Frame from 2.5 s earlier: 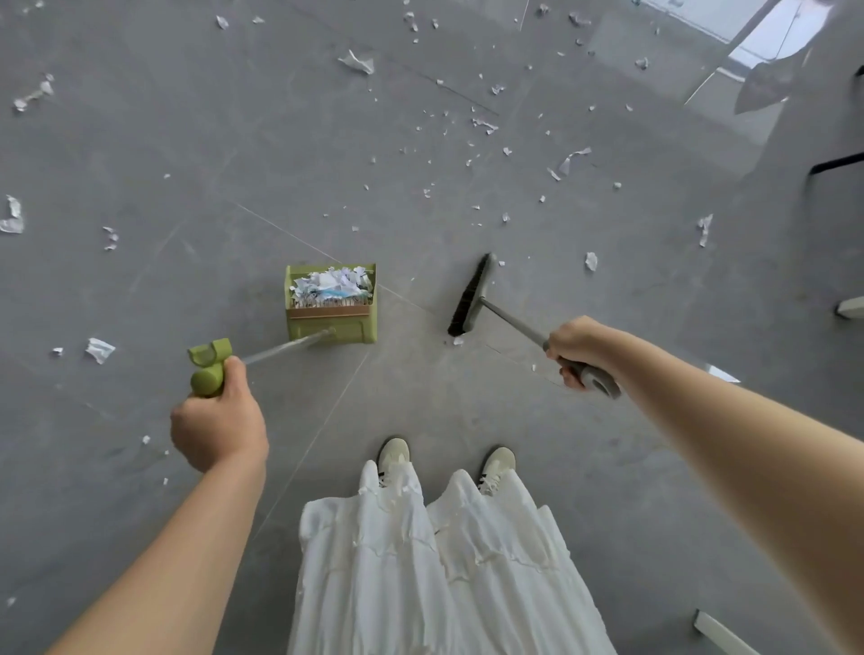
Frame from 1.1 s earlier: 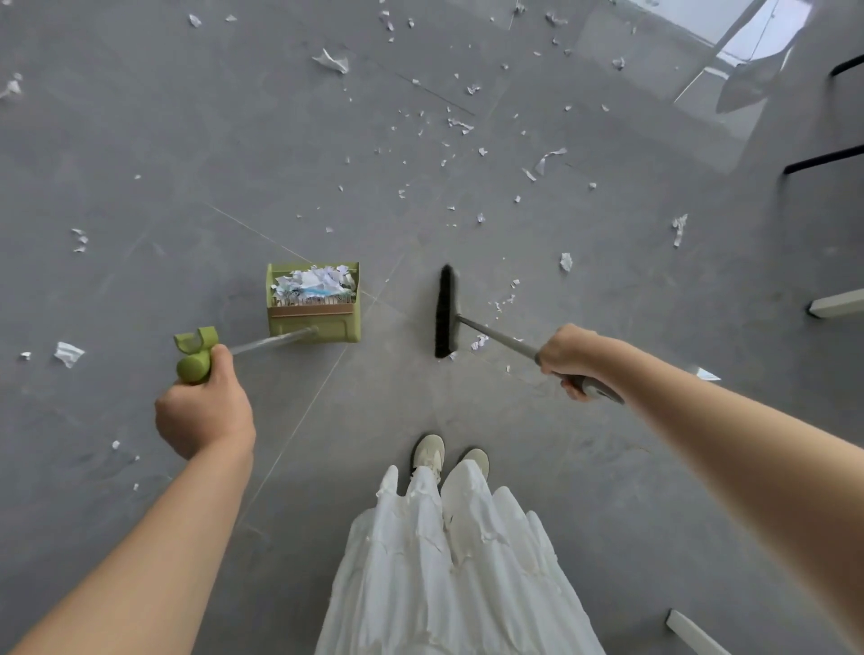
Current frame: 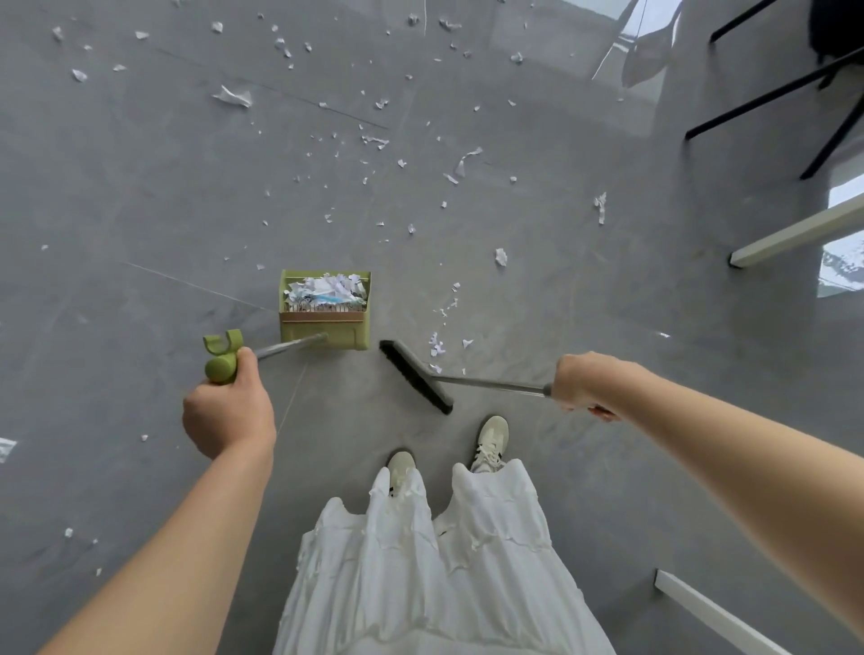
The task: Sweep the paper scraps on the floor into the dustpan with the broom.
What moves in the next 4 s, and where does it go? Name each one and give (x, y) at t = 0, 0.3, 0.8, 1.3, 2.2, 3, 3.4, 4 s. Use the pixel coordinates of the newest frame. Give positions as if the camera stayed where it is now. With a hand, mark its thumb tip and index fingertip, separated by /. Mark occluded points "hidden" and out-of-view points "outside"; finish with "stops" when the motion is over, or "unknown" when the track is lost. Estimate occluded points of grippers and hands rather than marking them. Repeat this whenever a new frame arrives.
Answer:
green long-handled dustpan: (325, 320) (385, 293) (450, 256) (477, 229) (525, 142) (505, 94) (480, 91) (453, 93)
gray broom with black bristles: (437, 378) (499, 322) (560, 224) (554, 227) (706, 126) (635, 93) (582, 66) (580, 78)
pile of white paper scraps: (443, 338) (458, 304) (507, 233) (521, 200) (521, 200) (521, 200) (514, 165) (505, 97)
left hand: (242, 348)/(247, 386) (307, 325)/(313, 360) (381, 286)/(379, 323) (407, 253)/(405, 290) (463, 161)/(465, 195) (454, 118)/(457, 149) (429, 116)/(435, 151) (405, 111)/(408, 153)
right hand: (576, 393)/(581, 392) (619, 323)/(624, 322) (645, 252)/(632, 251) (658, 243)/(655, 245) (748, 168)/(752, 169) (657, 111)/(664, 97) (618, 86)/(624, 72) (616, 90)/(617, 81)

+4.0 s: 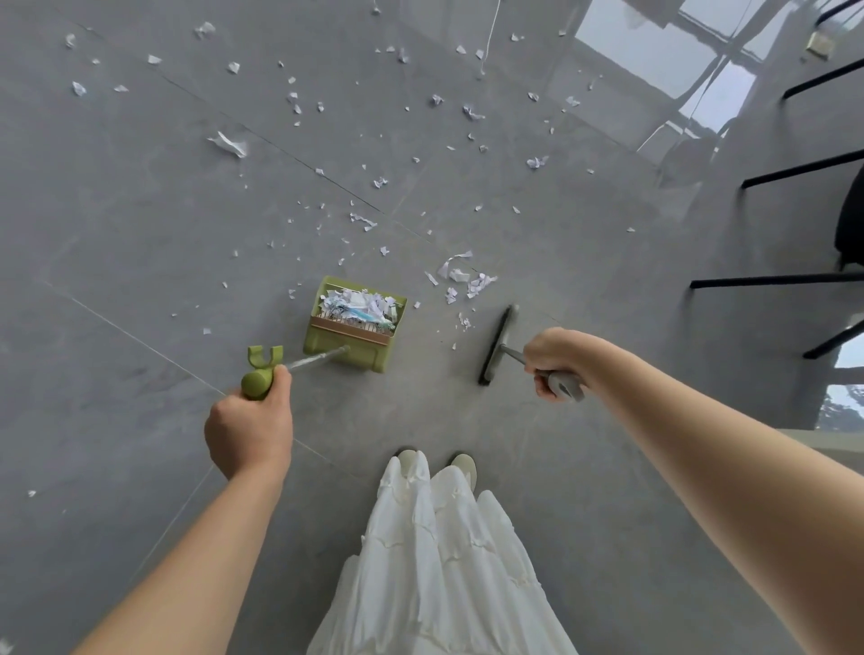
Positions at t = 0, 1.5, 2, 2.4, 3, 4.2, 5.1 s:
green long-handled dustpan: (351, 334) (416, 328) (424, 346) (416, 347) (416, 348) (429, 361) (440, 339)
gray broom with black bristles: (505, 348) (538, 246) (510, 258) (468, 294) (467, 312) (454, 341) (484, 318)
pile of white paper scraps: (464, 281) (464, 281) (460, 267) (427, 295) (420, 326) hidden hidden
left hand: (273, 364)/(272, 404) (342, 363)/(335, 405) (369, 366)/(360, 405) (371, 365)/(359, 399) (375, 363)/(360, 397) (386, 333)/(391, 399) (401, 356)/(404, 389)
right hand: (544, 373)/(541, 374) (591, 265)/(589, 272) (578, 301)/(571, 303) (557, 346)/(554, 349) (560, 333)/(556, 335) (557, 394)/(544, 392) (595, 365)/(578, 357)

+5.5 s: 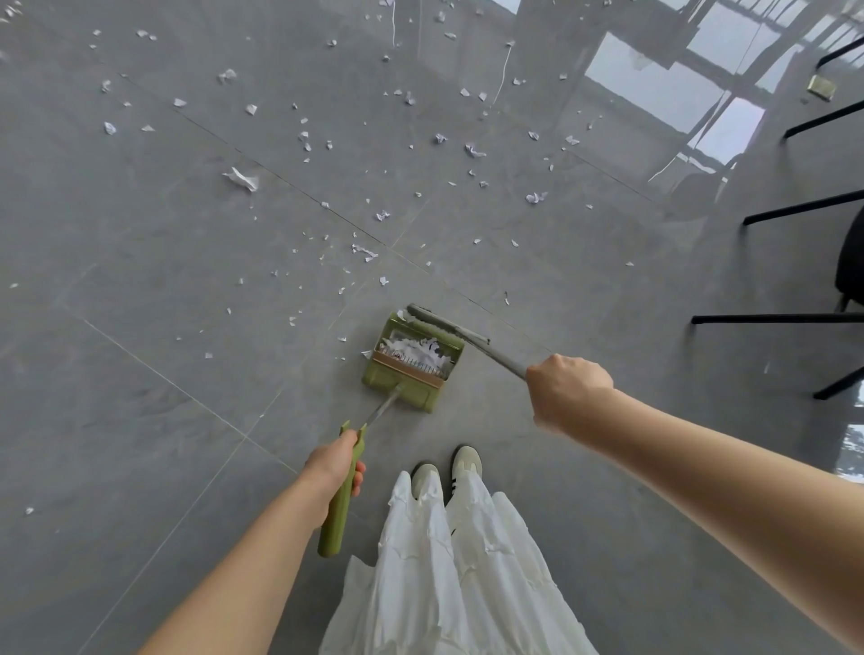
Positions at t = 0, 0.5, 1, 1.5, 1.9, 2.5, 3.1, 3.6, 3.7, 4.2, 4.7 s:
green long-handled dustpan: (409, 371) (406, 372) (384, 372) (277, 350) (189, 356) (180, 338) (182, 323) (36, 388) (4, 403) outside (114, 322)
gray broom with black bristles: (462, 334) (447, 357) (441, 329) (377, 346) (291, 381) (303, 322) (288, 254) (151, 342) (125, 364) (112, 370) (229, 269)
left hand: (353, 432)/(362, 459) (356, 419)/(363, 446) (317, 415)/(328, 440) (238, 418)/(257, 441) (169, 427)/(195, 443) (152, 420)/(192, 425) (162, 417)/(202, 413) (18, 478)/(67, 472) outside/(35, 484) outside (63, 411)/(101, 418)
right hand: (556, 397)/(543, 389) (553, 397)/(538, 390) (537, 369)/(530, 366) (470, 359)/(473, 367) (399, 369)/(408, 372) (406, 299)/(409, 299) (370, 234)/(367, 234) (249, 302)/(249, 300) (229, 320)/(228, 317) (220, 334)/(215, 332) (328, 266)/(326, 265)

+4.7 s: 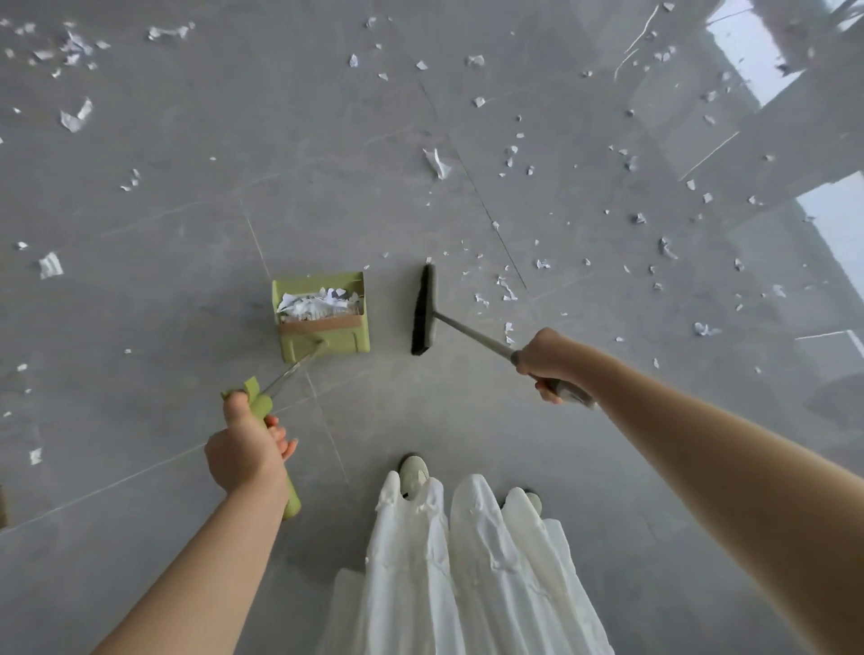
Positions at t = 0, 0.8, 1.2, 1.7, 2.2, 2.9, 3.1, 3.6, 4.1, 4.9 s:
green long-handled dustpan: (321, 323) (609, 322) (708, 342) (767, 353) (816, 356) outside outside outside outside outside
gray broom with black bristles: (436, 315) (722, 378) (852, 430) (817, 467) outside outside outside outside outside outside
cluster of small white paper scraps: (502, 289) (632, 332) (743, 368) (775, 395) (775, 395) outside (746, 329) stops
left hand: (244, 391)/(269, 414) (534, 358)/(548, 385) (635, 362)/(646, 390) (695, 354)/(704, 388) (751, 349)/(756, 382) (844, 256)/(841, 284) outside outside outside outside
right hand: (531, 367)/(532, 368) (824, 471)/(828, 477) outside outside outside outside outside outside outside outside

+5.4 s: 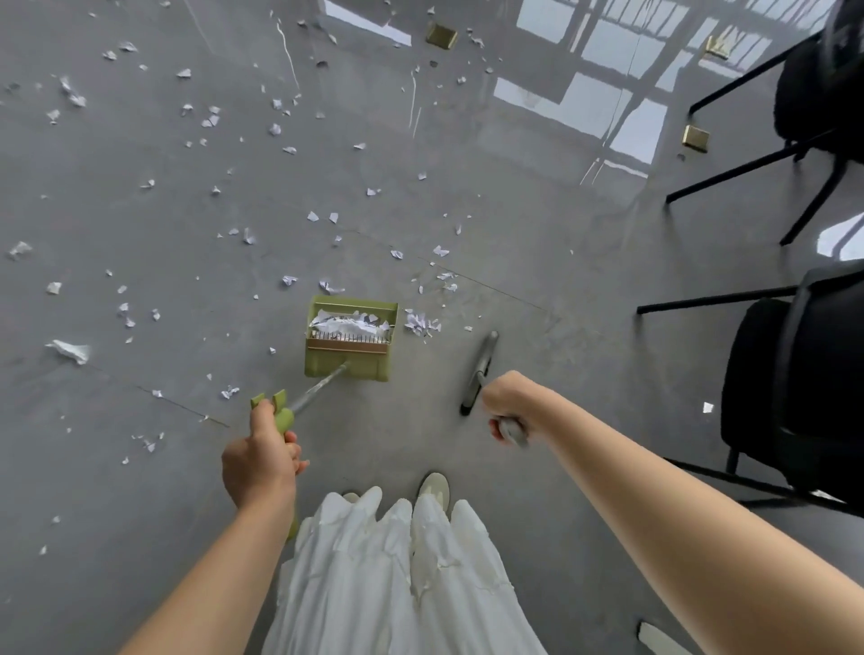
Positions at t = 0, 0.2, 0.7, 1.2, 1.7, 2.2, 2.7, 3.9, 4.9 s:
green long-handled dustpan: (350, 346) (336, 331) (290, 283) (243, 242) (245, 211) (312, 194) (340, 186) (351, 138) (504, 96)
gray broom with black bristles: (481, 375) (450, 337) (414, 276) (358, 252) (324, 275) (405, 196) (417, 188) (400, 177) (566, 123)
cluster of small white paper scraps: (421, 323) (421, 323) (409, 313) (417, 276) (417, 276) (417, 276) (417, 276) (417, 276) (506, 228)
left hand: (269, 400)/(296, 421) (259, 390)/(285, 410) (221, 332)/(249, 355) (186, 287)/(216, 311) (191, 267)/(224, 287) (264, 250)/(294, 262) (297, 232)/(329, 243) (315, 189)/(355, 209) (481, 134)/(504, 150)
right hand: (506, 406)/(495, 410) (475, 372)/(470, 365) (447, 317)/(449, 306) (416, 286)/(413, 281) (411, 289)/(414, 287) (484, 191)/(487, 184) (502, 181)/(507, 176) (490, 174)/(496, 172) (634, 128)/(638, 129)

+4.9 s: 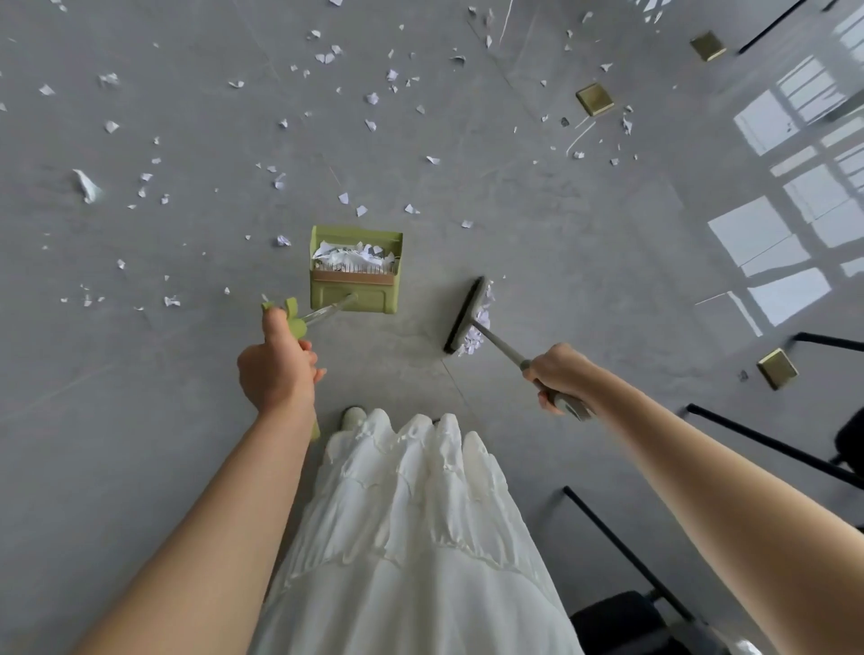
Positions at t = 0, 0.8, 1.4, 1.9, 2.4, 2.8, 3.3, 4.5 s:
green long-handled dustpan: (355, 277) (399, 254) (418, 253) (444, 267) (459, 257) (456, 221) (483, 159) (492, 162)
gray broom with black bristles: (474, 321) (494, 302) (488, 332) (571, 312) (594, 392) (569, 325) (573, 230) (571, 140)
cluster of small white paper scraps: (477, 334) (477, 336) (494, 326) (540, 297) (540, 297) (540, 297) (551, 260) (528, 183)
left hand: (279, 308)/(306, 334) (329, 276)/(352, 311) (346, 265)/(363, 299) (375, 267)/(387, 301) (389, 250)/(401, 285) (389, 219)/(400, 255) (416, 159)/(424, 196) (453, 144)/(446, 182)
right hand: (534, 378)/(538, 382) (543, 380)/(550, 381) (578, 403)/(575, 407) (623, 405)/(629, 424) (608, 428)/(612, 424) (578, 348)/(577, 340) (596, 227)/(597, 217) (609, 198)/(612, 200)

